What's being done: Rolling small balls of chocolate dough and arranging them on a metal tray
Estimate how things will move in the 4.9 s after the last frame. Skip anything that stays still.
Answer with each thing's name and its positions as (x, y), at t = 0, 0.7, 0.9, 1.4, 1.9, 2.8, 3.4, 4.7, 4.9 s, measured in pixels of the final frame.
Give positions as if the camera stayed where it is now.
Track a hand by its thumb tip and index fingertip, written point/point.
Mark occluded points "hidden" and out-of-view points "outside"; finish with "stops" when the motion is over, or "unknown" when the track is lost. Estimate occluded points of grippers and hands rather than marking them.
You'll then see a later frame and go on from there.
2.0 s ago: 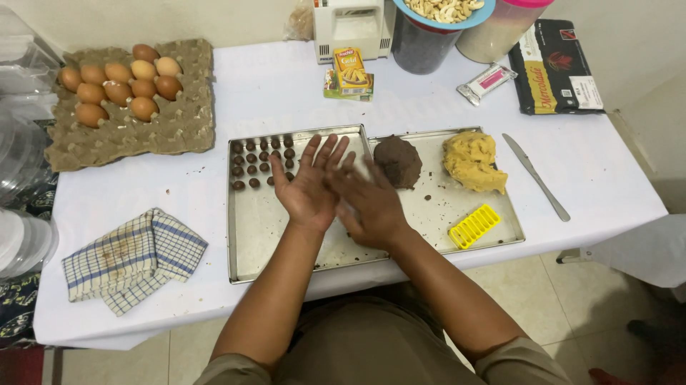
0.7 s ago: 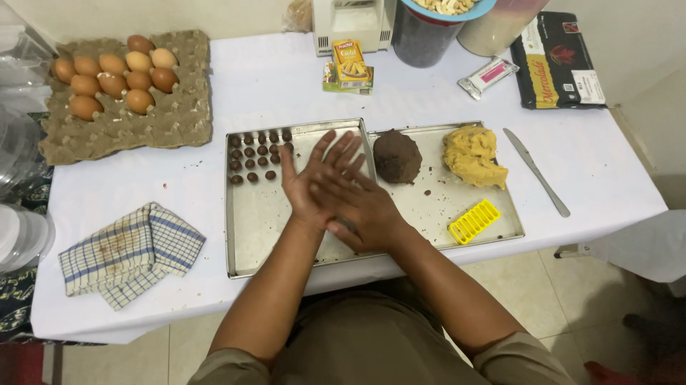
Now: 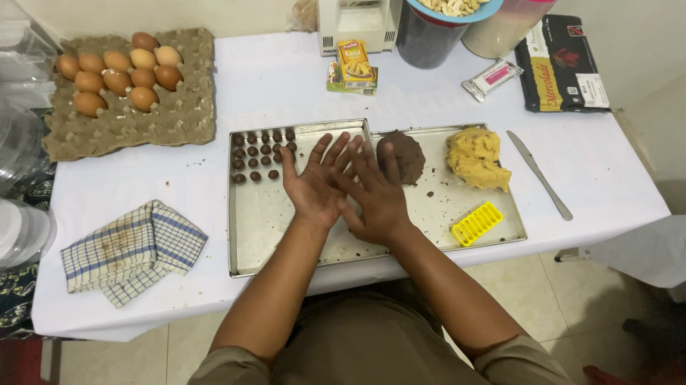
small chocolate dough ball: hidden hidden hidden hidden (296, 154) (301, 134) (296, 135) (303, 133) (303, 133)
left hand: (282, 147)/(330, 137) (268, 153)/(314, 134) (278, 151)/(328, 135) (319, 142)/(337, 150) (285, 171)/(301, 165) (300, 142)/(304, 127) (299, 143)/(300, 136) (297, 169)/(293, 161) (300, 171)/(294, 160)
right hand: (336, 200)/(329, 169) (336, 221)/(320, 188) (329, 205)/(321, 168) (360, 202)/(346, 168) (375, 197)/(361, 188) (371, 189)/(362, 188) (371, 191)/(362, 189) (383, 180)/(372, 179) (383, 181)/(371, 181)

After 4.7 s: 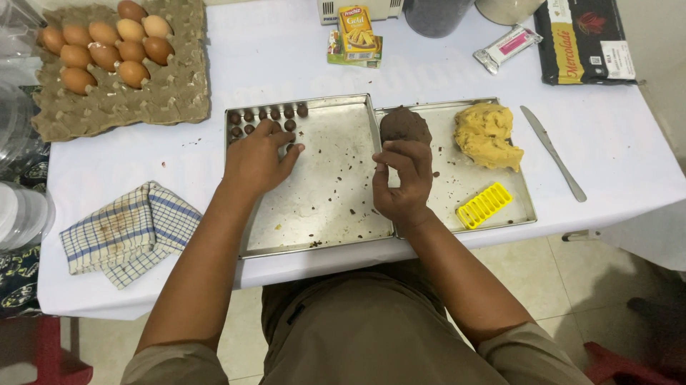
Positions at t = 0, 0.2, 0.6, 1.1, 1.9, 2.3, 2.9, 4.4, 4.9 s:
left hand: (296, 148)/(292, 139) (300, 149)/(293, 138) (343, 155)/(339, 140) (375, 166)/(378, 150) (367, 160)/(368, 151) (364, 162)/(367, 156) (368, 163)/(371, 160) stops
right hand: (386, 160)/(375, 159) (386, 160)/(374, 160) (402, 144)/(407, 127) (408, 162)/(413, 130) (423, 163)/(423, 157) (429, 167)/(432, 161) (413, 165)/(429, 155) (426, 163)/(427, 158) (417, 172)/(426, 164)

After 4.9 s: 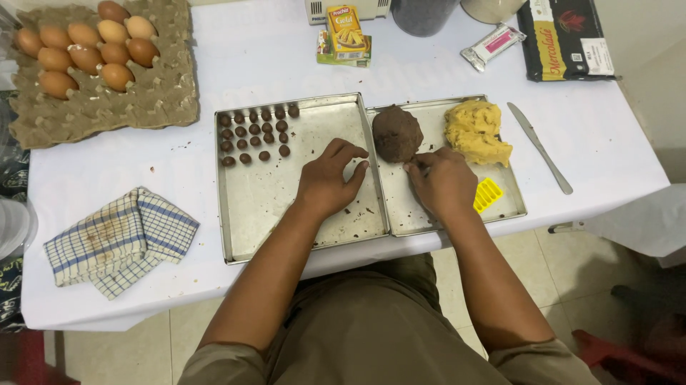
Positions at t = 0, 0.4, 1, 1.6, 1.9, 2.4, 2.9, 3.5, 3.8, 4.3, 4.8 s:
small chocolate dough ball: hidden hidden hidden hidden hidden hidden (419, 164) (421, 166) (417, 167) (370, 149) (371, 158)
left hand: (363, 166)/(364, 159) (364, 165)/(365, 159) (363, 166)/(364, 160) (363, 165)/(365, 160) (365, 165)/(367, 159) (365, 167)/(367, 161) (368, 168)/(369, 161) (367, 168)/(370, 162) (367, 168)/(369, 162) (365, 154)/(371, 144) (366, 156)/(365, 149)
right hand: (410, 170)/(419, 162) (414, 158)/(414, 145) (407, 164)/(407, 156) (423, 151)/(421, 142) (407, 160)/(412, 148) (417, 173)/(412, 167) (439, 166)/(431, 156) (429, 179)/(424, 163) (421, 177)/(417, 168) (370, 155)/(372, 144) (369, 160)/(370, 153)

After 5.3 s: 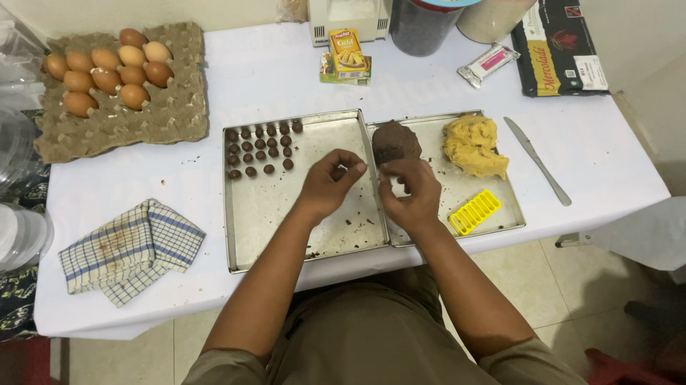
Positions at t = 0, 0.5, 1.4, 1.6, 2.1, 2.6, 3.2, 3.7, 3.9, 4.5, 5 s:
small chocolate dough ball: (382, 171) (412, 158) (375, 175) (375, 180) hidden hidden hidden hidden hidden hidden (325, 181)
left hand: (361, 168)/(361, 166) (368, 169)/(366, 162) (367, 171)/(374, 169) (372, 177)/(376, 180) (323, 135)/(361, 148) (268, 143)/(326, 119) (276, 146)/(332, 125) (260, 151)/(307, 120) (270, 152)/(317, 124) (278, 149)/(332, 123) (255, 158)/(302, 118)
right hand: (384, 174)/(384, 169) (410, 155)/(414, 166) (370, 177)/(373, 165) (371, 179)/(376, 176) (348, 182)/(345, 174) (331, 199)/(320, 159) (332, 200)/(315, 165) (338, 203)/(318, 177) (325, 201)/(313, 163) (326, 207)/(310, 169) (340, 194)/(323, 169)

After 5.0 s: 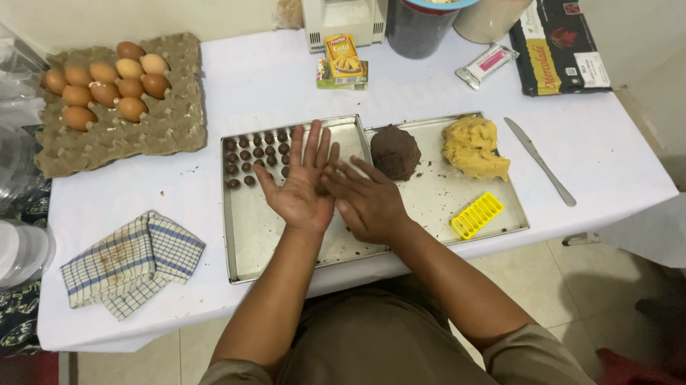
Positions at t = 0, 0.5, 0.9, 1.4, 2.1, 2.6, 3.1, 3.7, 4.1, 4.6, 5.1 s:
small chocolate dough ball: (323, 189) (323, 187) (324, 186) (325, 184) (291, 170) (305, 181) (304, 182) (290, 149) stops
left hand: (251, 169)/(298, 127) (262, 166)/(315, 128) (259, 168)/(308, 130) (325, 153)/(336, 153) (282, 182)/(297, 179) (298, 190)/(309, 176) (298, 189)/(304, 179) (293, 154)/(291, 144) (294, 153)/(294, 140) (362, 177)/(358, 163) (353, 179)/(357, 166)
right hand: (337, 203)/(319, 178) (319, 216)/(309, 193) (332, 199)/(323, 172) (354, 202)/(338, 160) (372, 186)/(358, 175) (376, 180)/(359, 179) (372, 182)/(357, 180) (372, 182)/(357, 182) (372, 182)/(357, 182) (412, 148)/(414, 123) (396, 138)/(382, 122)

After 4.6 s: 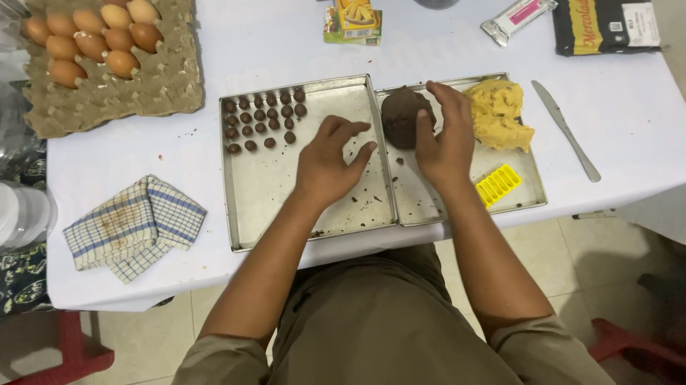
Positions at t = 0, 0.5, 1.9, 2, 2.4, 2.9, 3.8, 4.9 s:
right hand: (427, 113)/(432, 84) (410, 101)/(395, 82) (403, 107)/(408, 94) (403, 109)/(410, 99) (411, 108)/(410, 93) (411, 105)/(419, 105) (419, 114)/(421, 102) (417, 136)/(422, 123)

